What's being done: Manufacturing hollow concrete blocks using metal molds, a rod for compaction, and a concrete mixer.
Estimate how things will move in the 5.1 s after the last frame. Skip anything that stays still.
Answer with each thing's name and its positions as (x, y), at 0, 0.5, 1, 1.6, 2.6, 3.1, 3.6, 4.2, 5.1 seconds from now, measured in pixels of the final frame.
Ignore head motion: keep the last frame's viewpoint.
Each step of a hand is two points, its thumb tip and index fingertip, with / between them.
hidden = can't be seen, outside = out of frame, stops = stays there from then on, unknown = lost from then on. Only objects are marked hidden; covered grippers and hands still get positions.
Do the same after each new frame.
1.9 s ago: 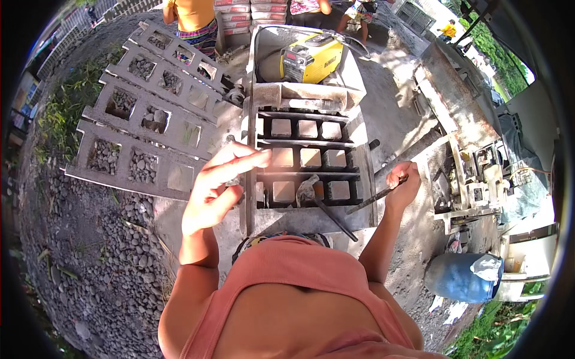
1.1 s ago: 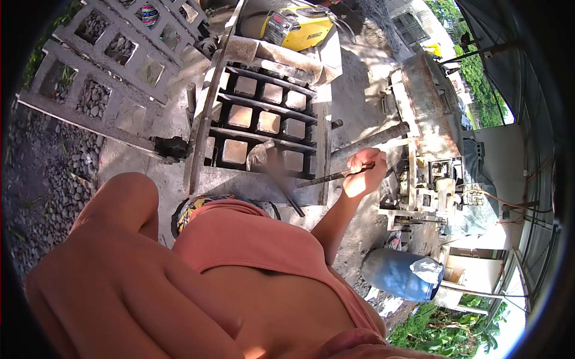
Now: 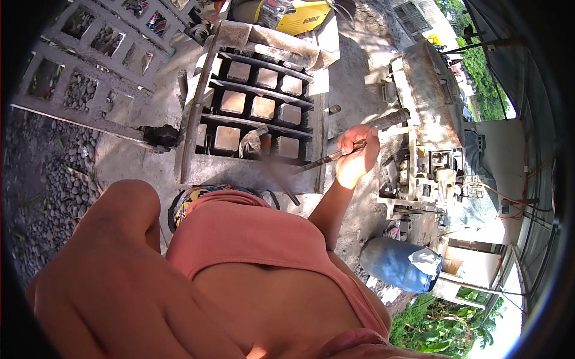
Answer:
long flat metal rod: (327, 159) (327, 160) (324, 160) (318, 166) (321, 174) (320, 188) (336, 222) (219, 236) (161, 180)
right hand: (379, 133)/(351, 137) (377, 134)/(350, 140) (380, 134)/(358, 142) (378, 138)/(353, 148) (384, 162)/(355, 161) (374, 172)/(349, 178) (376, 245)/(367, 249) (263, 261)/(257, 263) (188, 221)/(179, 223)

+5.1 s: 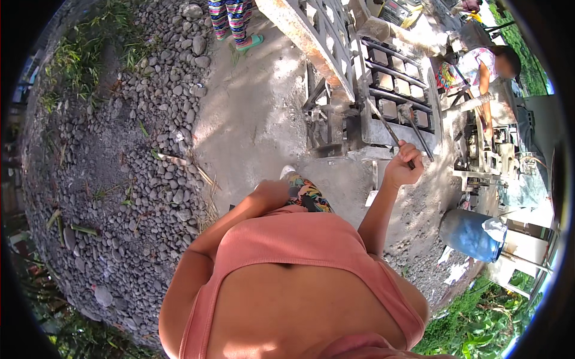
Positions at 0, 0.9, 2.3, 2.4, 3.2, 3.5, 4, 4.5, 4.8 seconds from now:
long flat metal rod: (391, 132) (372, 49) (377, 69) (386, 99) (353, 141) (349, 134) (386, 111) (291, 147) (277, 119)
left hand: (286, 195)/(284, 192) (285, 113)/(288, 110) (264, 117)/(272, 117) (265, 117)/(272, 117) (273, 117)/(279, 119) (256, 121)/(260, 122) (265, 100)/(277, 106) (273, 151)/(306, 163) (268, 119)/(283, 128)
right hand: (420, 158)/(409, 162) (390, 70)/(379, 72) (408, 95)/(398, 99) (411, 125)/(399, 127) (349, 174)/(349, 170) (335, 151)/(332, 149) (350, 137)/(342, 143) (272, 194)/(265, 204) (259, 177)/(252, 184)

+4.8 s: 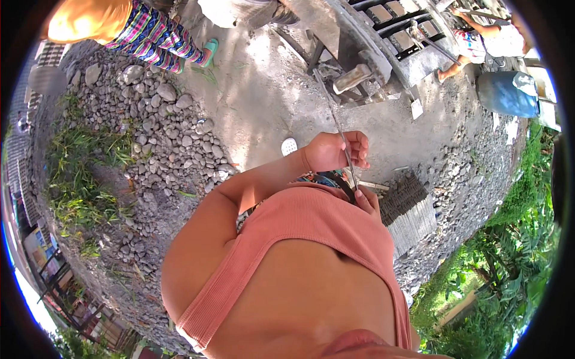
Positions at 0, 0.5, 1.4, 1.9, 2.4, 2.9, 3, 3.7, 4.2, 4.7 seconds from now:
long flat metal rod: (341, 133) (359, 118) (374, 125) (373, 121) (367, 98) (364, 143) (370, 136) (359, 125) (361, 115) (337, 133)
left hand: (345, 147)/(363, 147) (378, 150)/(363, 159) (386, 160)/(369, 171) (384, 158)/(367, 170) (383, 121)/(367, 133) (350, 212)/(345, 200) (360, 199)/(352, 190) (363, 178)/(353, 177) (367, 169)/(351, 165) (331, 193)/(326, 188)
right hand: (356, 191)/(352, 198) (359, 181)/(353, 185) (350, 198)/(356, 186) (353, 194)/(360, 186) (353, 150)/(355, 142) (349, 207)/(355, 202) (347, 200)/(353, 195) (336, 194)/(334, 193) (337, 191)/(343, 182) (321, 206)/(328, 197)

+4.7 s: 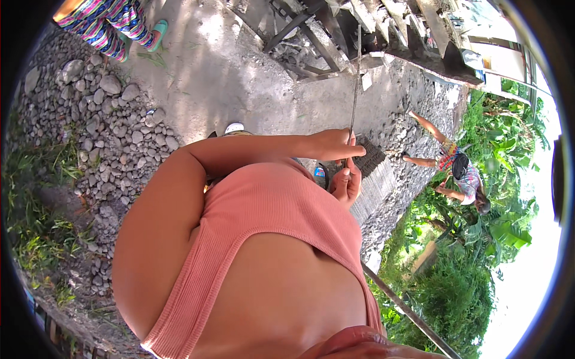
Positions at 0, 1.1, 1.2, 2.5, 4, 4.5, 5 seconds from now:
long flat metal rod: (355, 101) (380, 87) (371, 84) (386, 83) (279, 82) (429, 93) (382, 53)
left hand: (359, 154)/(347, 152) (325, 160)/(339, 130) (322, 161)/(337, 133) (319, 161)/(335, 139) (325, 151)/(332, 147) (325, 145)/(330, 152) (323, 138)/(321, 144)
right hand: (347, 169)/(348, 160) (358, 149)/(354, 150) (355, 149)/(352, 151) (371, 144)/(370, 146) (346, 165)/(347, 161) (364, 165)/(349, 158) (346, 128)/(328, 137)

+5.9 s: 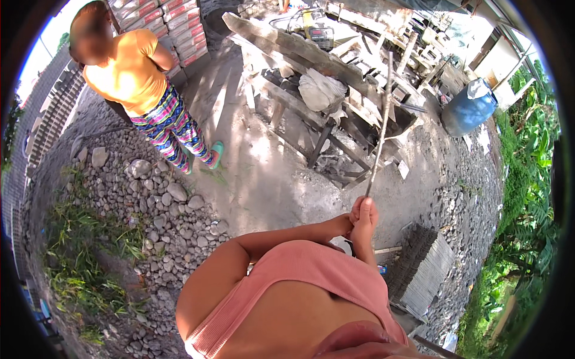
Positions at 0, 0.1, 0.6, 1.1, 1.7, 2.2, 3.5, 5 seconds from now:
long flat metal rod: (384, 126) (374, 127) (369, 117) (374, 118) (328, 99) (336, 97) (451, 161) (471, 183)
left hand: (360, 229)/(360, 232) (357, 228)/(357, 232) (355, 222)/(357, 224) (353, 234)/(355, 234) (346, 215)/(349, 217) (338, 205)/(344, 208) (345, 216)/(350, 216) (343, 205)/(349, 209)
right hand: (373, 205)/(359, 213) (370, 200)/(356, 212) (364, 186)/(353, 200) (364, 190)/(352, 204) (338, 172)/(325, 189) (342, 167)/(331, 185) (392, 201)/(365, 200) (427, 204)/(400, 202)

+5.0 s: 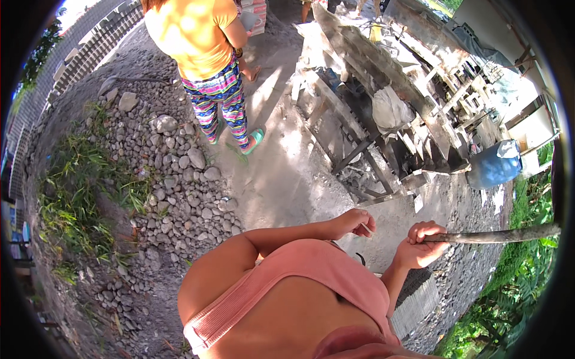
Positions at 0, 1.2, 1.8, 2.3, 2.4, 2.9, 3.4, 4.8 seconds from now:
long flat metal rod: (490, 237) (404, 206) (402, 204) (411, 202) (415, 205) (445, 209) (467, 177) (420, 200)
left hand: (369, 221)/(372, 226) (370, 231)/(372, 240) (366, 228)/(366, 237) (369, 235)/(368, 242) (372, 236)/(371, 244) (402, 242)/(401, 249) (420, 219)/(422, 228) (404, 228)/(407, 238)
right hand: (449, 244)/(427, 235) (391, 225)/(379, 230) (390, 224)/(377, 228) (389, 230)/(376, 236) (392, 233)/(379, 238) (428, 236)/(413, 241) (444, 227)/(426, 240) (424, 241)/(416, 260)

